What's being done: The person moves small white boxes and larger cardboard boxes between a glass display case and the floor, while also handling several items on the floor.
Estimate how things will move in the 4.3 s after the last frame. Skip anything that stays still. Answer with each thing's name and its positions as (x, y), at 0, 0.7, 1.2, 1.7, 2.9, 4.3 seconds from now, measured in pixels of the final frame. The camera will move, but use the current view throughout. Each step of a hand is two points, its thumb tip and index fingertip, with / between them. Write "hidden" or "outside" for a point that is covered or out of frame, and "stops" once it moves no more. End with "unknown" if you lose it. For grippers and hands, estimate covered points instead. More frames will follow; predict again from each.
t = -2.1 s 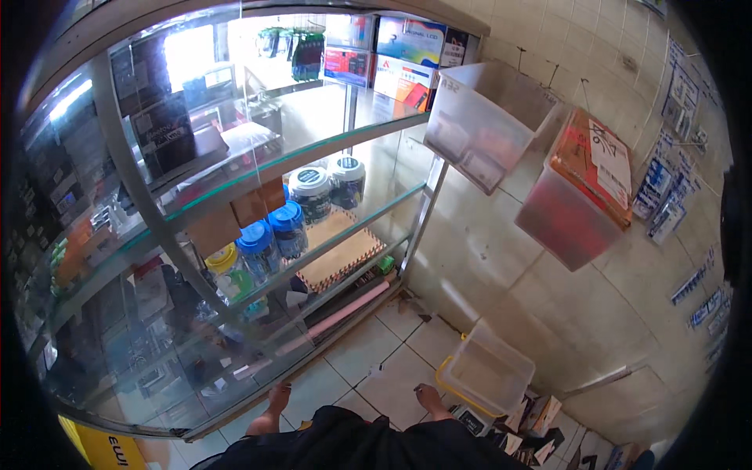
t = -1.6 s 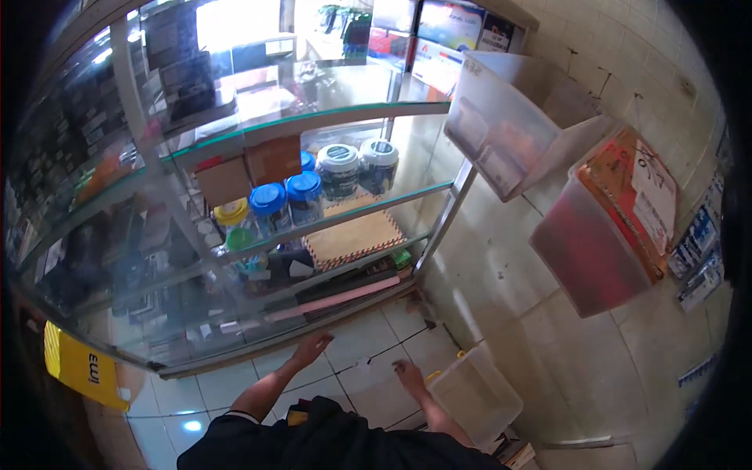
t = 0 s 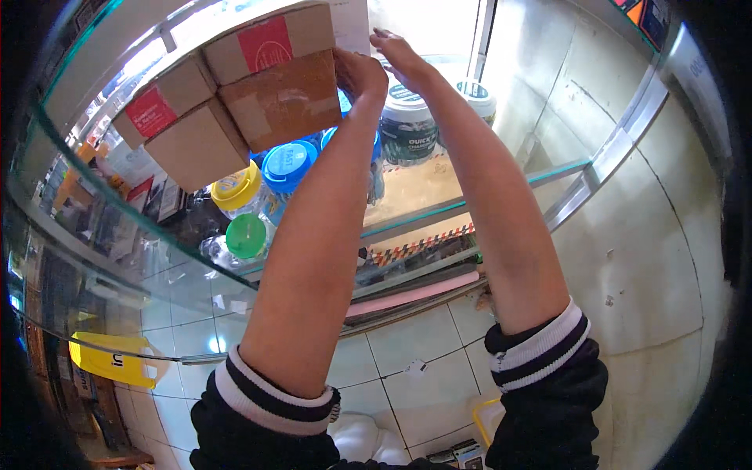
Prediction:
small white retail box: (351, 27) (352, 22) (437, 42) (536, 148) outside outside
left hand: (360, 50)/(334, 41) (362, 48)/(340, 34) (398, 35)/(392, 31) (490, 143)/(480, 110) outside outside
right hand: (368, 33)/(375, 30) (359, 32)/(384, 23) (449, 43)/(456, 39) (551, 181)/(545, 162) outside outside

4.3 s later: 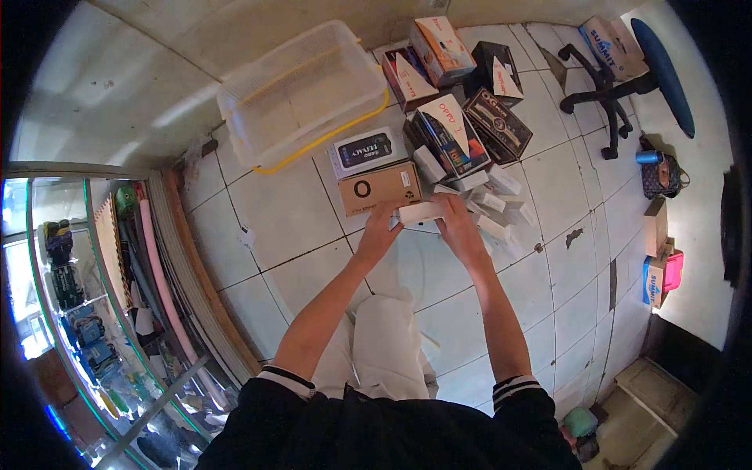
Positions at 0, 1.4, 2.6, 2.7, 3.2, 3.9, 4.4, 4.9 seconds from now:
left hand: (404, 226)/(402, 205) (398, 231)/(403, 208) (215, 320)/(199, 312) (231, 334)/(217, 328) (146, 356)/(131, 352) unknown
right hand: (439, 219)/(435, 200) (425, 219)/(418, 203) (291, 227)/(289, 218) (291, 223)/(289, 216) (102, 288)/(101, 287) unknown

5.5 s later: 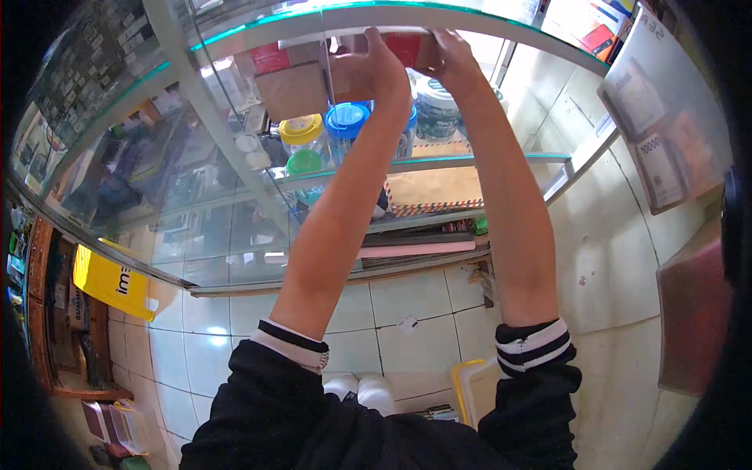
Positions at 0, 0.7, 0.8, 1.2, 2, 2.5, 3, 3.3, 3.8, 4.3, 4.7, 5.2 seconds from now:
cardboard box with red tape: (402, 49) (509, 104) (525, 137) (540, 294) (468, 416) (431, 382) (440, 381) (440, 380) (427, 387) hidden hidden hidden
white paper envelope: (370, 32) (462, 157) (476, 196) (482, 327) (439, 437) (417, 386) (426, 384) (426, 384) (418, 378) (430, 392) (420, 390) (420, 390)
left hand: (369, 30)/(331, 50) (459, 207)/(431, 172) (460, 240)/(447, 211) (442, 336)/(448, 311) (409, 398)/(416, 388) (393, 369)/(393, 363) (406, 376)/(406, 366) (402, 375)/(397, 363) (405, 352)/(405, 350) (409, 373)/(423, 367) (341, 360)/(351, 352) (320, 312)/(325, 304)
right hand: (430, 19)/(430, 24) (533, 216)/(549, 203) (528, 255)/(549, 240) (493, 379)/(515, 368) (416, 438)/(434, 440) (397, 398)/(404, 401) (402, 399)/(402, 404) (401, 400)/(399, 405) (394, 399)/(396, 406) (390, 399)/(394, 406) (370, 424)/(375, 425) (421, 357)/(426, 351)

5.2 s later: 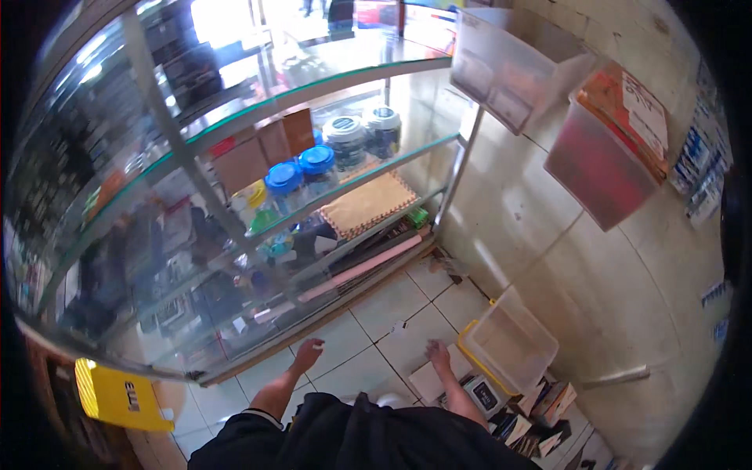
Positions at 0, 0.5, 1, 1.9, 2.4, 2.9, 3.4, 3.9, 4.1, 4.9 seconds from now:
cardboard box with brown tape: (286, 136) (286, 136) (280, 128) (292, 130) (335, 136) (350, 146) (387, 172) (438, 285) (420, 324) (426, 343)
left hand: (320, 352)/(320, 344) (358, 195)/(333, 174) (298, 137)/(261, 146) (296, 136)/(266, 152) (360, 165)/(315, 160) (334, 151)/(322, 166) (358, 190)/(339, 188) (395, 298)/(399, 281) (389, 329)/(391, 318) (406, 343)/(409, 334)
right hand: (423, 349)/(425, 343) (372, 172)/(365, 164) (321, 128)/(320, 111) (314, 121)/(312, 107) (363, 133)/(371, 119) (400, 135)/(396, 138) (431, 194)/(427, 182) (468, 321)/(467, 303) (426, 350)/(437, 340) (406, 369)/(428, 364)

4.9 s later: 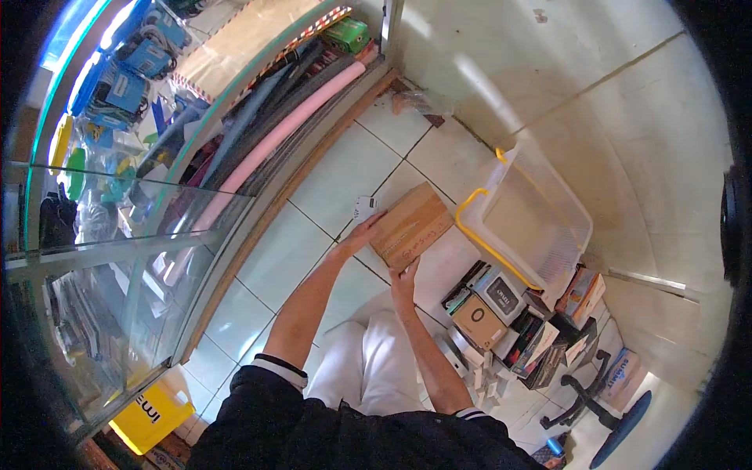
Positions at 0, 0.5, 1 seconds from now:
left hand: (381, 229)/(383, 211) (364, 225)/(353, 193) unknown
right hand: (389, 267)/(419, 251) (395, 252)/(420, 231) (165, 5)/outside

